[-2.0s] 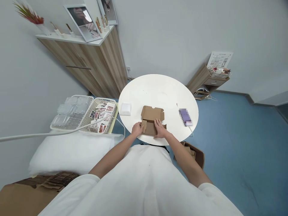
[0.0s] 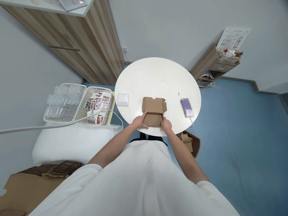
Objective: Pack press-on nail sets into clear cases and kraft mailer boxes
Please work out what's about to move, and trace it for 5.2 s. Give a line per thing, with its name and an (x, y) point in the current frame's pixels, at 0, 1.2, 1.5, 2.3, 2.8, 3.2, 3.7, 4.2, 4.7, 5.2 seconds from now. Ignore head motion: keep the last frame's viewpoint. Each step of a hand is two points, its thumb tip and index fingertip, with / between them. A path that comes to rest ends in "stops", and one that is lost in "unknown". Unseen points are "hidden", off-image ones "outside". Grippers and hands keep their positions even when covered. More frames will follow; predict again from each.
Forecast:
kraft cardboard mailer box: (153, 113) (160, 104) (160, 103) (162, 101) stops
white foam-wrapped packet: (123, 99) (123, 99) (123, 99) (123, 100) (124, 100) (130, 102) (156, 98) (162, 101) (161, 108) (162, 108)
left hand: (148, 130)/(146, 114) (153, 119)/(150, 110) (153, 120)/(149, 111) (121, 104)/(118, 100) (121, 103)/(122, 102) (127, 102)/(128, 102) (151, 97)/(150, 98) (158, 103)/(155, 103) (156, 111)/(155, 106) (156, 112)/(158, 111)

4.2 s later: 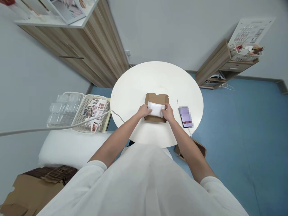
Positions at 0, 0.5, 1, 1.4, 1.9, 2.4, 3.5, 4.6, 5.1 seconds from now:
kraft cardboard mailer box: (157, 106) (157, 106) (157, 106) (157, 106) (157, 106) (157, 113) (156, 127) (148, 127) (149, 118)
white foam-wrapped packet: (156, 110) (155, 117) (155, 117) (156, 119) (156, 119) (156, 119) hidden hidden hidden
left hand: (152, 111)/(150, 111) (151, 119)/(150, 114) (150, 121)/(153, 119) (147, 118)/(147, 115) (142, 109)/(144, 112) (143, 104)/(147, 108) (149, 137)/(148, 122) (140, 122)/(141, 123) (141, 114)/(140, 111)
right hand: (162, 110)/(163, 105) (161, 120)/(158, 117) (160, 124)/(157, 121) (168, 121)/(169, 118) (176, 113)/(173, 113) unknown

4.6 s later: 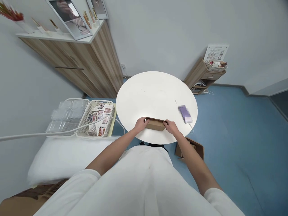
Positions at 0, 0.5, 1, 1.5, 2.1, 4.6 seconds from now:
kraft cardboard mailer box: (156, 124) (155, 115) (154, 116) (153, 118) (151, 119) (236, 156)
left hand: (149, 120)/(149, 122) (148, 113)/(147, 111) (147, 114)/(147, 111) (147, 117)/(148, 115) (146, 116)/(146, 117) (219, 150)/(214, 145)
right hand: (164, 122)/(163, 124) (165, 114)/(164, 114) (164, 116)/(162, 113) (162, 119)/(162, 114) (163, 118)/(161, 117) unknown

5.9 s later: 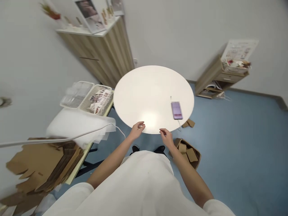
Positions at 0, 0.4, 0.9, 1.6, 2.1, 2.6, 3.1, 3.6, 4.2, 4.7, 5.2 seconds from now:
press-on nail card: hidden hidden hidden hidden (88, 107) (81, 104) (78, 116) (84, 119) (109, 112) (129, 110) (135, 104)
left hand: (145, 126)/(144, 123) (112, 128)/(114, 125) (88, 130)/(90, 128) (88, 113)/(90, 110) (89, 112)/(91, 108) (83, 109)/(81, 106) (79, 118)/(82, 116) (84, 119)/(88, 118) (108, 112)/(111, 110) (128, 109)/(130, 108) (133, 107)/(132, 109)
right hand: (161, 132)/(159, 131) (125, 129)/(125, 128) (103, 119)/(105, 118) (93, 112)/(94, 110) (96, 110)/(96, 110) (86, 103)/(90, 105) (86, 116)/(90, 116) (93, 119)/(97, 118) (116, 111)/(119, 110) (132, 108)/(132, 105) (139, 107)/(141, 106)

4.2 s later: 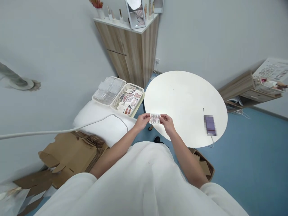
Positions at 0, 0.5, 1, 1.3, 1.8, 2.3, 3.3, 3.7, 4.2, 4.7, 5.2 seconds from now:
press-on nail card: (155, 119) (173, 120) (179, 114) (180, 114) (179, 115) (176, 116) (153, 111) (152, 110) (152, 105) stops
left hand: (152, 118)/(153, 116) (170, 117)/(171, 116) (174, 116)/(172, 117) (175, 115)/(173, 116) (175, 115)/(174, 114) (171, 117)/(170, 116) (150, 113)/(149, 115) (148, 114)/(148, 114) (149, 115)/(151, 111) (149, 113)/(150, 108) (149, 116)/(148, 110)
right hand: (160, 118)/(160, 116) (175, 117)/(174, 113) (182, 117)/(180, 116) (183, 117)/(182, 116) (182, 117)/(181, 115) (179, 118)/(178, 115) (157, 113)/(157, 112) (156, 114)/(156, 111) (150, 117)/(152, 113) (151, 115)/(152, 111) (152, 119)/(153, 112)

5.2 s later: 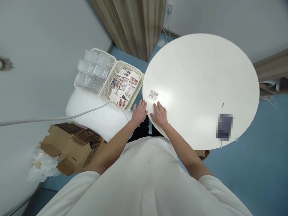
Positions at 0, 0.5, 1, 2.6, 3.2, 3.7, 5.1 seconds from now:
clear plastic case: hidden hidden hidden (99, 76) (103, 111) (135, 131) (187, 121)
left hand: (147, 111)/(147, 102) (128, 123)/(127, 115) (111, 128)/(111, 123) unknown
right hand: (151, 113)/(154, 104) (147, 124)/(144, 116) (122, 123)/(119, 120) (103, 83)/(104, 77) (107, 116)/(113, 104) (137, 131)/(141, 121) (194, 125)/(194, 119)

